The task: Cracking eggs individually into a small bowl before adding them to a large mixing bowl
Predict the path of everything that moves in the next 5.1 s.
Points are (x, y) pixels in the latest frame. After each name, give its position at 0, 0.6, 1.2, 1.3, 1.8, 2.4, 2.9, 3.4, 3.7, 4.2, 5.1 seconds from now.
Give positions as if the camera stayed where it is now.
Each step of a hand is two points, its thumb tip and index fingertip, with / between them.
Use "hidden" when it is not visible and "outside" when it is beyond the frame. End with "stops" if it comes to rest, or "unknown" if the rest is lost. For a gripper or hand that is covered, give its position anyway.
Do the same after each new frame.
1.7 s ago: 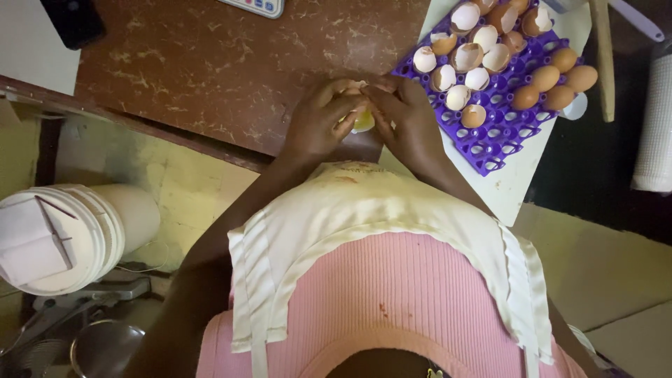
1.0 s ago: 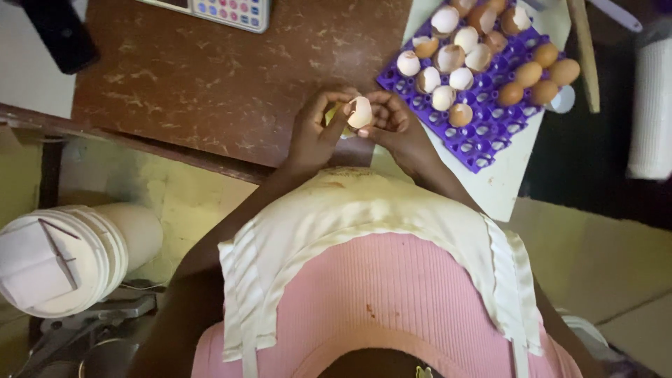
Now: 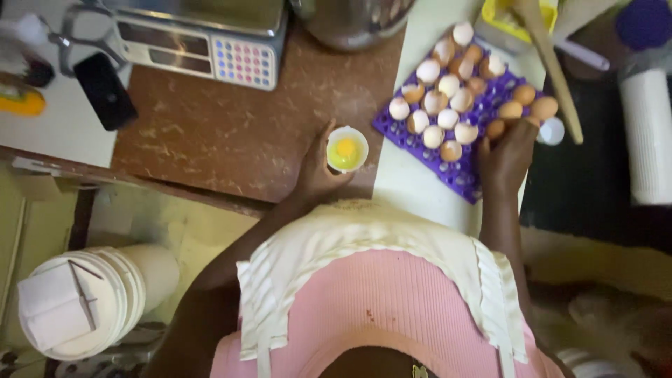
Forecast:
small white plastic bowl: (346, 149) outside hidden hidden hidden (355, 90) (356, 154) (355, 159) stops
brown egg: (496, 129) (516, 150) (505, 149) (503, 148) (495, 148) (455, 158) (411, 165) (388, 142) (362, 140) (358, 149) (395, 155)
left hand: (356, 172)/(331, 121) outside outside outside outside (350, 115)/(338, 59) (356, 188)/(343, 129) (357, 160)/(356, 130) (356, 148)/(356, 128) (349, 158)/(356, 142) (364, 167)/(362, 140)
right hand: (490, 134)/(510, 121) (504, 156)/(532, 144) (496, 157)/(524, 143) (494, 154)/(524, 140) (488, 155)/(519, 140) (450, 166)/(466, 146) (403, 175)/(409, 155) (384, 147)/(387, 129) (365, 146)/(366, 127) (364, 153)/(354, 132) (392, 165)/(397, 142)

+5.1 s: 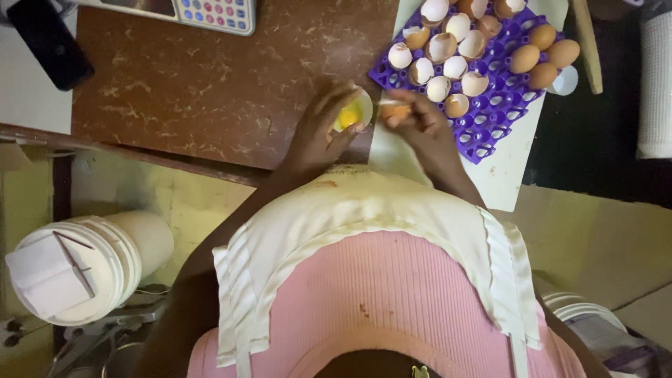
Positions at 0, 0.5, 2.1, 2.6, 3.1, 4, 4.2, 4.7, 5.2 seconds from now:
brown egg: (394, 109) (493, 101) stops
brown egg: (542, 76) (544, 73) (516, 112) (527, 113) (472, 113) (399, 119) (395, 91) (396, 120) (355, 95)
left hand: (360, 124)/(357, 91) (356, 136)/(329, 75) unknown
right hand: (391, 120)/(397, 92) (532, 92)/(548, 73) (507, 119)/(543, 102) (514, 114)/(552, 103) (461, 122)/(488, 101) (401, 118)/(399, 108) (395, 109)/(397, 79) (392, 133)/(394, 105) (359, 106)/(359, 80)

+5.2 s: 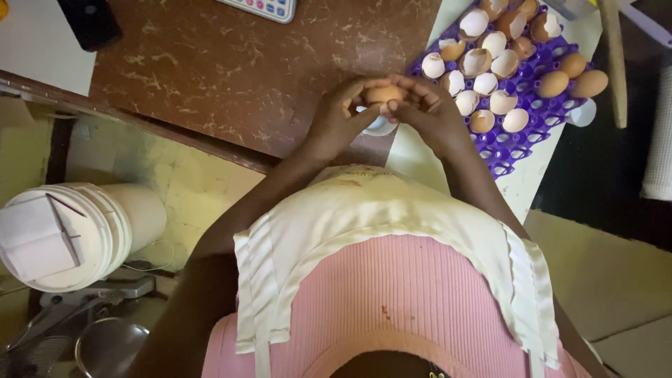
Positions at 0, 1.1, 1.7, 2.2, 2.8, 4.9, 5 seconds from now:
brown egg: (384, 94) (380, 99) (382, 97) (489, 90) (518, 84) stops
brown egg: (552, 84) (552, 84) (552, 84) (552, 84) (549, 79) (511, 139) (489, 136)
left hand: (382, 103)/(387, 79) (370, 109)/(386, 98) (368, 107)/(378, 91) (390, 114)/(395, 95) (380, 139)/(366, 80) unknown
right hand: (389, 105)/(392, 80) (394, 108)/(383, 87) (398, 114)/(393, 89) (469, 97)/(495, 75) (550, 84)/(564, 69) (503, 138)/(531, 124) (488, 138)/(507, 122)

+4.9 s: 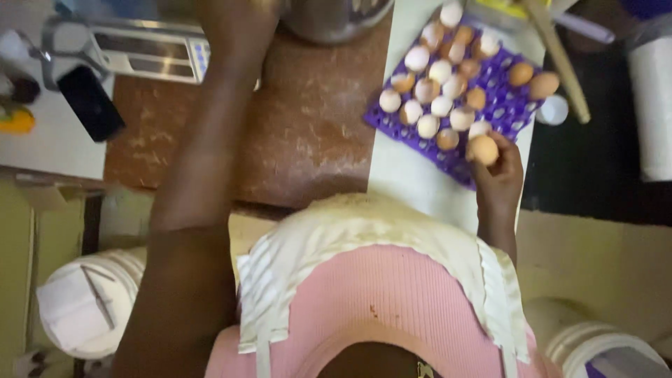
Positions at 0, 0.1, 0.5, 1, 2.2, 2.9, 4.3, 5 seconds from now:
small white plastic bowl: hidden hidden (344, 153) (338, 162) (338, 162) (338, 162) (347, 156) outside
brown egg: (482, 150) (459, 151) (408, 161) (388, 164) (349, 151) (352, 150) (494, 119) (494, 119)
brown egg: (543, 85) (543, 85) (543, 85) (543, 85) (543, 85) (543, 85) (542, 90) (542, 153)
right hand: (469, 153)/(492, 136) (453, 156)/(469, 138) (403, 169)/(410, 148) (389, 172)/(387, 153) (350, 158)/(342, 132) (359, 164)/(361, 145) (534, 99)/(551, 78) (529, 155)/(559, 141)

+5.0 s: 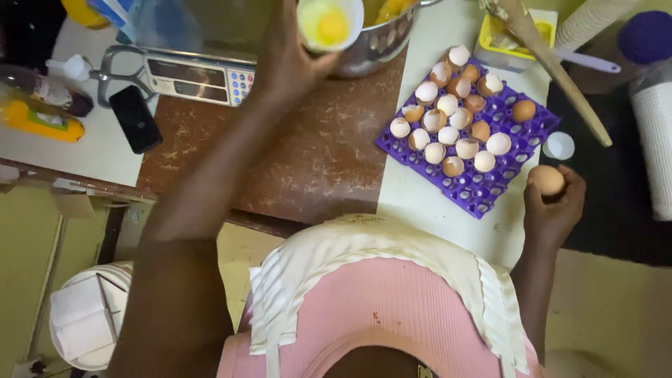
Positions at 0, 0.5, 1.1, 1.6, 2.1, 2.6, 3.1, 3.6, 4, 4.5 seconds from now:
small white plastic bowl: (330, 21) hidden hidden hidden (360, 179) (362, 189) stops
brown egg: (546, 181) (539, 186) (534, 183) (520, 189) (430, 208) (402, 200) (372, 175) (367, 176) stops
right hand: (533, 181)/(561, 169) (524, 187)/(552, 174) (517, 185)/(545, 173) (501, 190)/(527, 175) (431, 211)/(432, 193) (403, 207)/(401, 190) (379, 171)/(372, 161) (371, 186)/(373, 162) (369, 184)/(369, 158) (372, 185)/(362, 161)

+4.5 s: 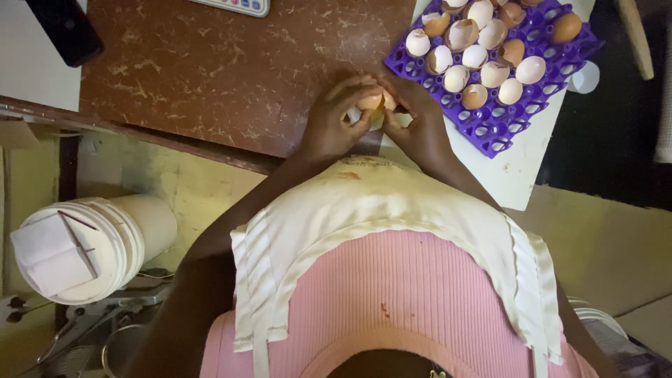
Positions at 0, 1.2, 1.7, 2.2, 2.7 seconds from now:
brown egg: (376, 100) (373, 96) (418, 94) (498, 113) (498, 113)
left hand: (369, 107)/(380, 85) (356, 105)/(367, 89) (384, 117)/(379, 91) (379, 130)/(366, 81) (375, 142)/(356, 74)
right hand: (386, 107)/(379, 72) (385, 117)/(395, 94) (411, 108)/(435, 74) (545, 85)/(556, 77) (566, 34)/(584, 10)

